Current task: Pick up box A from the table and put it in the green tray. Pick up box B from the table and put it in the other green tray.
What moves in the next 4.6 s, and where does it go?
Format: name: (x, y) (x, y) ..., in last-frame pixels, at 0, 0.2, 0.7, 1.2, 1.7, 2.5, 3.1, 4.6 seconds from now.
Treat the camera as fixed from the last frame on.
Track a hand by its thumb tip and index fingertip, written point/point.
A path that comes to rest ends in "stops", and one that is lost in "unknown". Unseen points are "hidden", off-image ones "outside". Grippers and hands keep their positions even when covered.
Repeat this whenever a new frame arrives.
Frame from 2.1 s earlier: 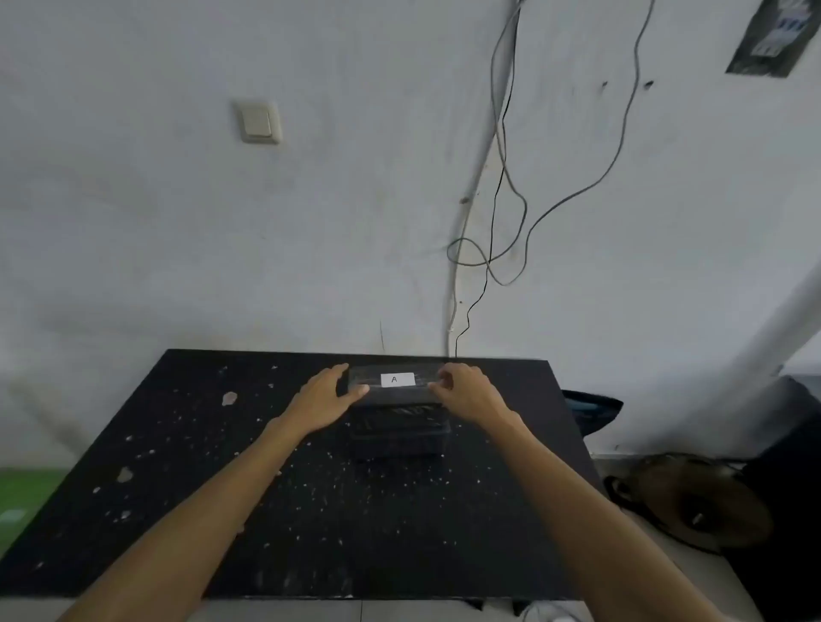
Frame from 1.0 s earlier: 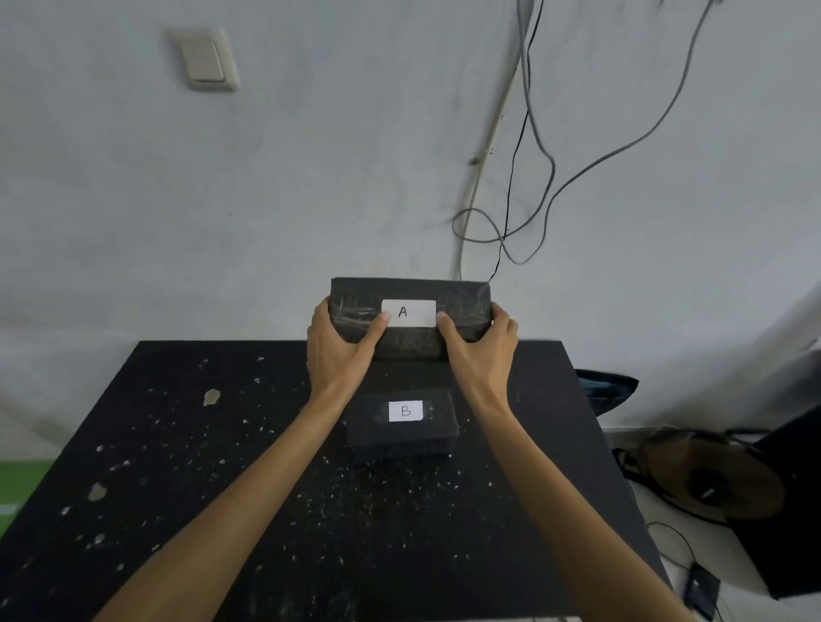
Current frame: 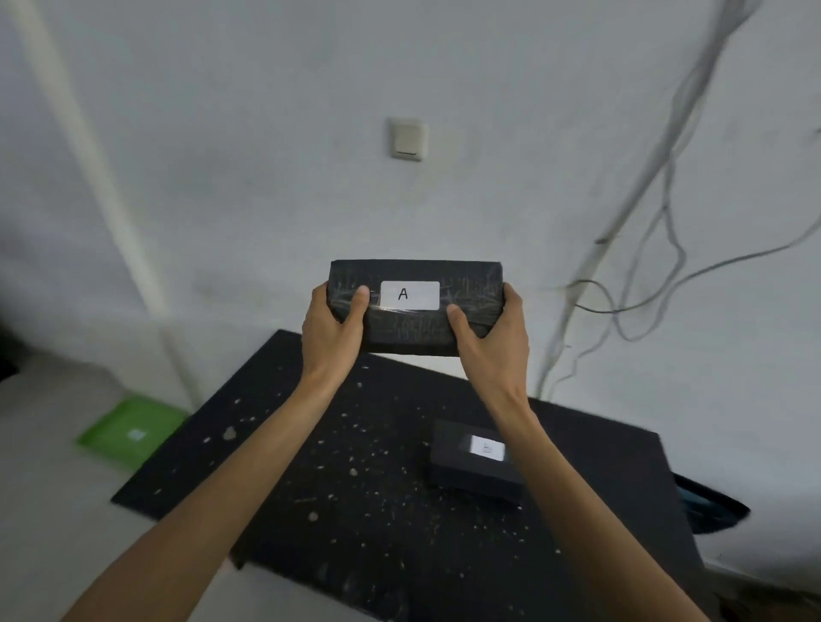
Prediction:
black box labeled A: (414, 305) (299, 311) (56, 308) (67, 329) (95, 348) (215, 431) (207, 426) (117, 411)
left hand: (365, 287)/(347, 282) (249, 298)/(240, 298) outside (22, 326)/(26, 324) (74, 338)/(65, 338) (202, 428)/(202, 414) (195, 420)/(200, 409) (266, 481)/(284, 473)
right hand: (453, 303)/(500, 281) (336, 310)/(377, 288) (109, 304)/(159, 284) (99, 326)/(132, 320) (110, 346)/(147, 340) (221, 432)/(240, 426) (219, 424)/(231, 428) (297, 507)/(303, 511)

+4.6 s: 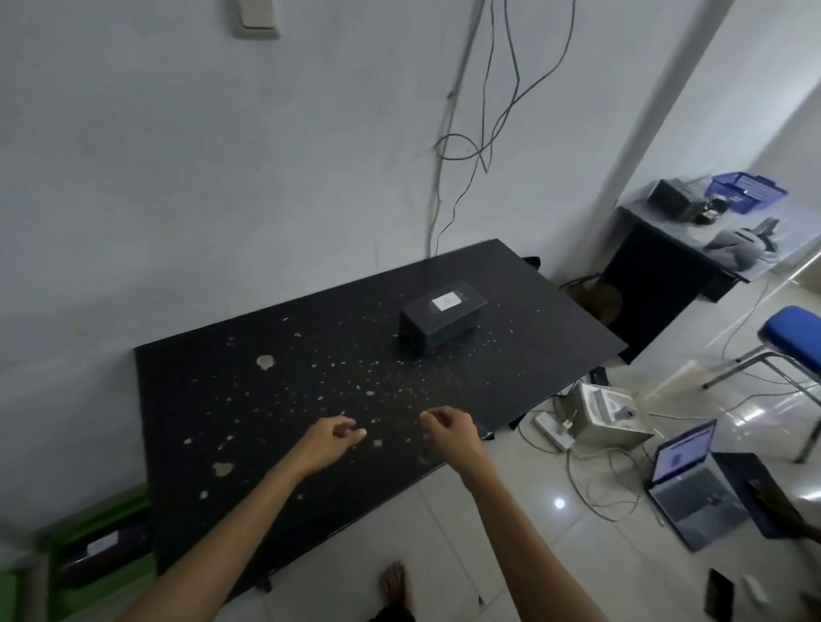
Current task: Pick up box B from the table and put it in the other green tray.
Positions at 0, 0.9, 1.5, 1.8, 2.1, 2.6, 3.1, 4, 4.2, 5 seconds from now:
black box labeled B: (443, 315) (459, 285) (469, 247) (492, 151) (527, 84) (518, 67) (481, 120) (35, 529) outside outside
left hand: (366, 432)/(355, 424) (437, 300)/(393, 314) (449, 254)/(398, 267) (464, 156)/(402, 146) (500, 88)/(425, 60) (491, 69)/(405, 38) (438, 114)/(377, 99) outside outside outside
right hand: (423, 414)/(421, 417) (468, 286)/(481, 273) (470, 254)/(480, 248) (493, 156)/(502, 151) (531, 85)/(545, 71) (526, 69)/(539, 51) (489, 119)/(494, 103) (89, 462)/(102, 380) outside outside

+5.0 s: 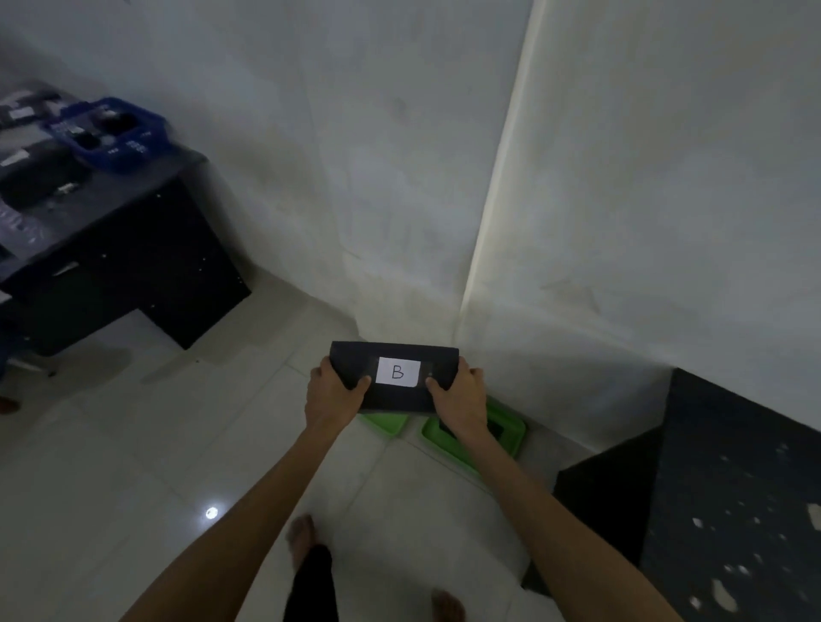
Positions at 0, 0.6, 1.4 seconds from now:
black box labeled B: (394, 377) (370, 355) (377, 382)
left hand: (369, 379)/(335, 364) (355, 356)/(349, 335) (363, 387)/(363, 369)
right hand: (427, 380)/(453, 364) (383, 366)/(408, 359) (383, 396)/(403, 387)

